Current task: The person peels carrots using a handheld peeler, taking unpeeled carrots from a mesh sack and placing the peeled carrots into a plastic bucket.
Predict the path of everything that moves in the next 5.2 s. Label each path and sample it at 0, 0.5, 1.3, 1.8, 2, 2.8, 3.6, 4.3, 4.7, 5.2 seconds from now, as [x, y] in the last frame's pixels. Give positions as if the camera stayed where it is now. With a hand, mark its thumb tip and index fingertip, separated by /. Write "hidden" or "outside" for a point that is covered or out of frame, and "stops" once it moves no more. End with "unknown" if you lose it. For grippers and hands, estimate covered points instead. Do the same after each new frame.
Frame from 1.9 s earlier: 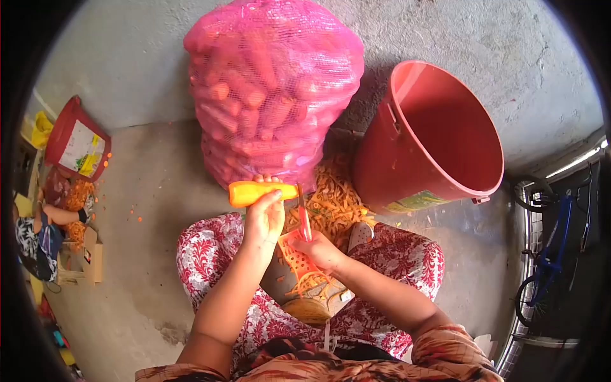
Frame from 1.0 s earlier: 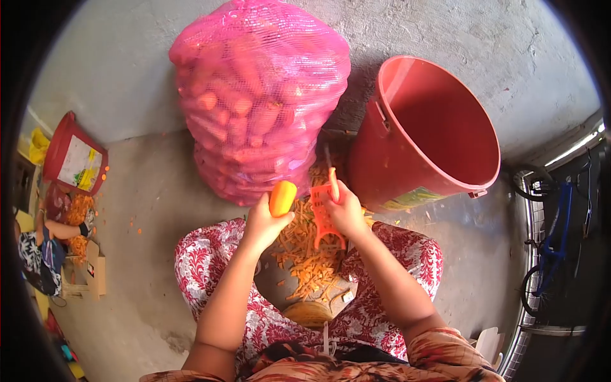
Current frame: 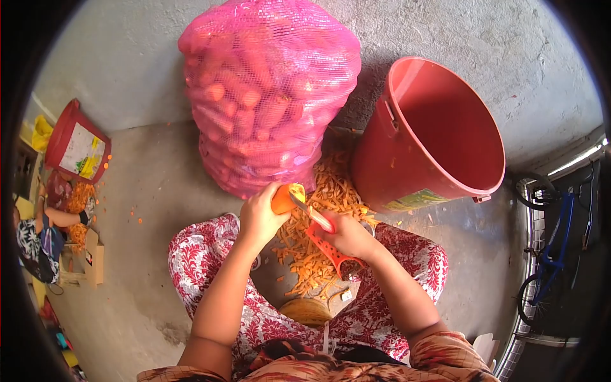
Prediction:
carrot: [287, 198] [287, 197] [288, 208] [287, 208] [287, 212] [302, 229] [456, 154] hidden hidden hidden
carrot: hidden hidden hidden hidden hidden hidden hidden [260, 12] [260, 13] [237, 7]
red-handled knife: [312, 213] [313, 216] [309, 220] [308, 222] [307, 222] hidden [297, 254] [288, 254] [290, 253] [292, 247]
orange plastic peeler-grater: [333, 251] [331, 254] [323, 255] [321, 258] [320, 256] [325, 267] [338, 275] [333, 275] [334, 275] [334, 269]
left hand: [285, 207]/[283, 185] [285, 207]/[282, 185] [288, 225]/[289, 201] [280, 220]/[278, 198] [286, 228]/[284, 208] [302, 248]/[305, 227] outside [248, 32]/[245, 30] [263, 28]/[251, 23] [249, 12]/[235, 3]
right hand: [320, 233]/[321, 224] [320, 236]/[319, 228] [315, 241]/[314, 236] [313, 245]/[312, 239] [312, 243]/[313, 239] [318, 254]/[318, 252] [321, 260]/[319, 254] [314, 257]/[312, 249] [316, 258]/[313, 249] [315, 254]/[314, 245]

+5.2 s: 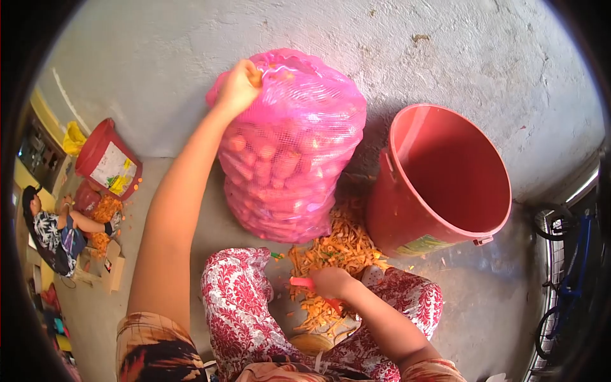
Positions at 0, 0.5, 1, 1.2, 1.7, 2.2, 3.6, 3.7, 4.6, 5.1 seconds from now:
carrot: [254, 74] [257, 195] [296, 252] [319, 240] [318, 264] [275, 222] [292, 231] [293, 232] [291, 226] [291, 236]
red-handled knife: [298, 282] [332, 233] [361, 228] [357, 232] [341, 221] [334, 234] [321, 237] [323, 237] [315, 241] [307, 249]
orange plastic peeler-grater: [333, 304] [329, 269] [349, 255] [345, 254] [337, 258] [327, 268] [327, 264] [329, 263] [317, 275] [311, 278]
left hand: [264, 79]/[253, 69] [257, 213]/[217, 183] [303, 276]/[276, 237] [268, 243]/[300, 221] [310, 255]/[321, 240] [277, 226]/[261, 217] [293, 237]/[277, 230] [295, 238]/[279, 231] [292, 243]/[277, 229] [289, 253]/[284, 247]
right hand: [317, 289]/[318, 281] [326, 251]/[324, 250] [347, 235]/[341, 234] [342, 227]/[330, 225] [329, 236]/[317, 237] [333, 251]/[333, 244] [332, 249]/[337, 245] [331, 249]/[339, 244] [322, 260]/[323, 252] [315, 269]/[316, 260]

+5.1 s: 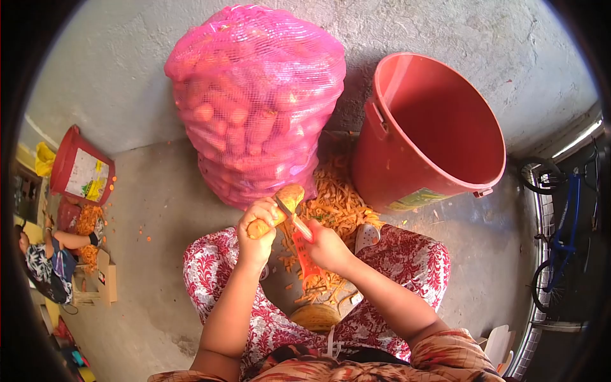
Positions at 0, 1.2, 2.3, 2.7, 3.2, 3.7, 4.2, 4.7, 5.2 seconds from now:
carrot: [276, 210] [262, 207] [274, 215] [294, 224] [313, 249] [298, 249] [299, 237] [308, 254] [290, 234]
red-handled knife: [296, 221] [315, 206] [337, 187] [341, 172] [394, 149] [356, 180] [361, 186] [385, 154] [341, 195]
orange plastic peeler-grater: [306, 253] [319, 240] [316, 231] [307, 215] [361, 177] [317, 213] [314, 226] [352, 178] [304, 231]
left hand: [276, 229]/[271, 225] [248, 227]/[231, 208] [259, 193]/[274, 195] [292, 204]/[310, 203] [304, 220]/[325, 229] [298, 215]/[319, 222] [297, 210]/[321, 215] [304, 224]/[325, 241] [290, 211]/[312, 212]
right hand: [308, 242]/[308, 231] [320, 223]/[322, 219] [315, 203]/[311, 203] [307, 188]/[313, 181] [372, 158]/[380, 162] [324, 189]/[332, 179] [314, 201]/[324, 189] [362, 160]/[368, 159] [305, 206]/[314, 197]

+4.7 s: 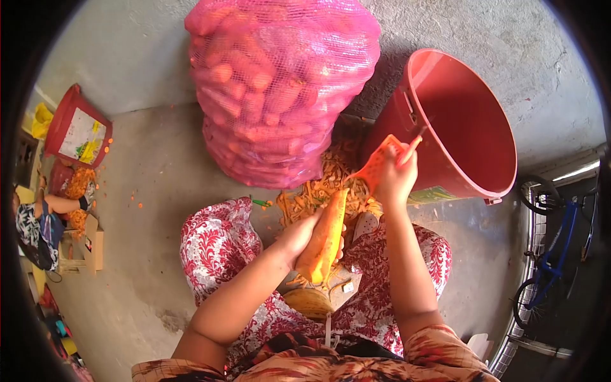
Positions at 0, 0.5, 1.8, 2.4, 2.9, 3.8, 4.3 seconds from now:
carrot: [324, 239] [307, 215] [316, 220] [321, 228] [309, 217] [315, 223] [315, 217]
red-handled knife: [413, 145] [373, 180] [389, 167] [427, 146] [373, 177] [428, 162] [385, 184]
orange plastic peeler-grater: [376, 164] [327, 214] [336, 202] [381, 167] [324, 214] [378, 184] [333, 212]
left hand: [322, 206]/[343, 227] [310, 190]/[333, 194] [310, 192]/[333, 199] [314, 203]/[337, 215] [308, 192]/[332, 196] [325, 212]/[327, 207] [311, 193]/[334, 200]
right hand: [390, 147]/[395, 148] [333, 187]/[342, 179] [347, 173]/[353, 167] [398, 147]/[401, 148] [343, 185]/[349, 179] [395, 161]/[400, 158] [348, 185]/[356, 177]

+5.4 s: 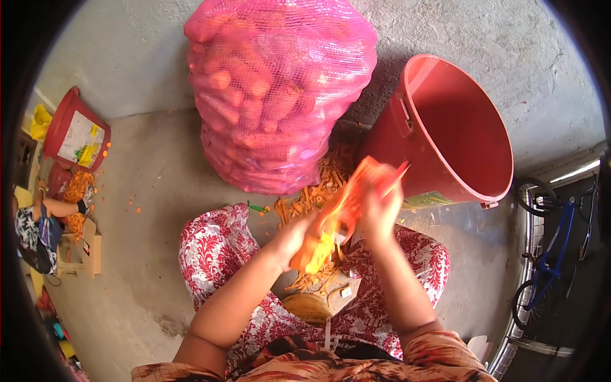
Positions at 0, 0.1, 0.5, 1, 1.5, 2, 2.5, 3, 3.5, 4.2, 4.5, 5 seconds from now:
carrot: [317, 242] [327, 243] [314, 221] [324, 239] [310, 233] [318, 227] [321, 238] [313, 247] [313, 217] [313, 232] [324, 231] [324, 237]
red-handled knife: [396, 178] [434, 154] [389, 185] [449, 165] [368, 190] [435, 162] [423, 170] [378, 187] [416, 174] [379, 192] [464, 178] [409, 189]
orange plastic peeler-grater: [351, 198] [389, 171] [338, 215] [404, 171] [326, 222] [381, 176] [377, 179] [334, 215] [362, 194] [330, 220] [408, 175] [373, 185]
left hand: [313, 209]/[337, 220] [319, 219]/[339, 234] [308, 202]/[330, 206] [316, 215]/[337, 227] [312, 206]/[331, 213] [309, 207]/[332, 220] [317, 211]/[339, 230] [312, 206]/[334, 223] [313, 202]/[322, 210] [312, 203]/[334, 208] [317, 210]/[339, 225] [318, 213]/[340, 227]
right hand: [368, 179]/[373, 174] [412, 152]/[415, 156] [348, 188]/[355, 181] [427, 154]/[425, 154] [334, 198]/[337, 190] [401, 157]/[400, 156] [394, 166]/[395, 163] [350, 188]/[353, 182] [380, 173]/[381, 167] [346, 194]/[350, 189] [435, 161]/[432, 162] [390, 173]/[393, 172]

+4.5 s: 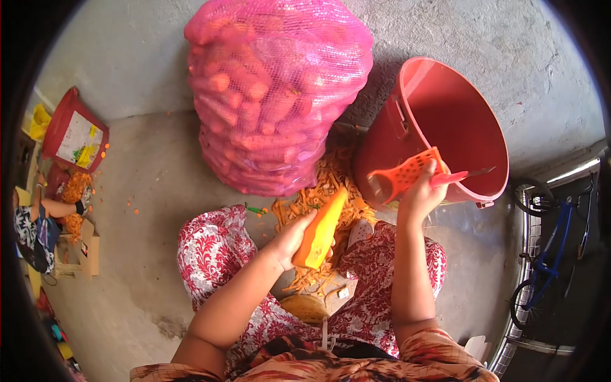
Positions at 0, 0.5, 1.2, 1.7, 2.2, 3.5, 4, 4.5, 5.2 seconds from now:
carrot: [321, 230] [321, 236] [322, 209] [297, 192] [304, 223] [314, 243] [320, 238] [319, 239] [284, 195]
red-handled knife: [458, 177] [403, 188] [427, 168] [338, 209] [397, 169] [373, 186] [418, 167] [435, 169] [342, 196]
orange plastic peeler-grater: [403, 175] [369, 184] [380, 187] [349, 242] [362, 196] [338, 200] [374, 177] [386, 177] [342, 233]
left hand: [313, 210]/[335, 224] [315, 213]/[336, 226] [326, 226]/[311, 205] [286, 206]/[283, 181] [313, 225]/[308, 214] [330, 248]/[321, 230] [327, 256]/[328, 236] [327, 257]/[330, 241] [292, 196]/[293, 183]
right hand: [429, 160]/[426, 161] [384, 173]/[388, 171] [399, 166]/[397, 164] [338, 227]/[339, 223] [371, 176]/[368, 172] [357, 179]/[362, 174] [393, 163]/[396, 160] [411, 161]/[414, 159] [335, 214]/[333, 213]

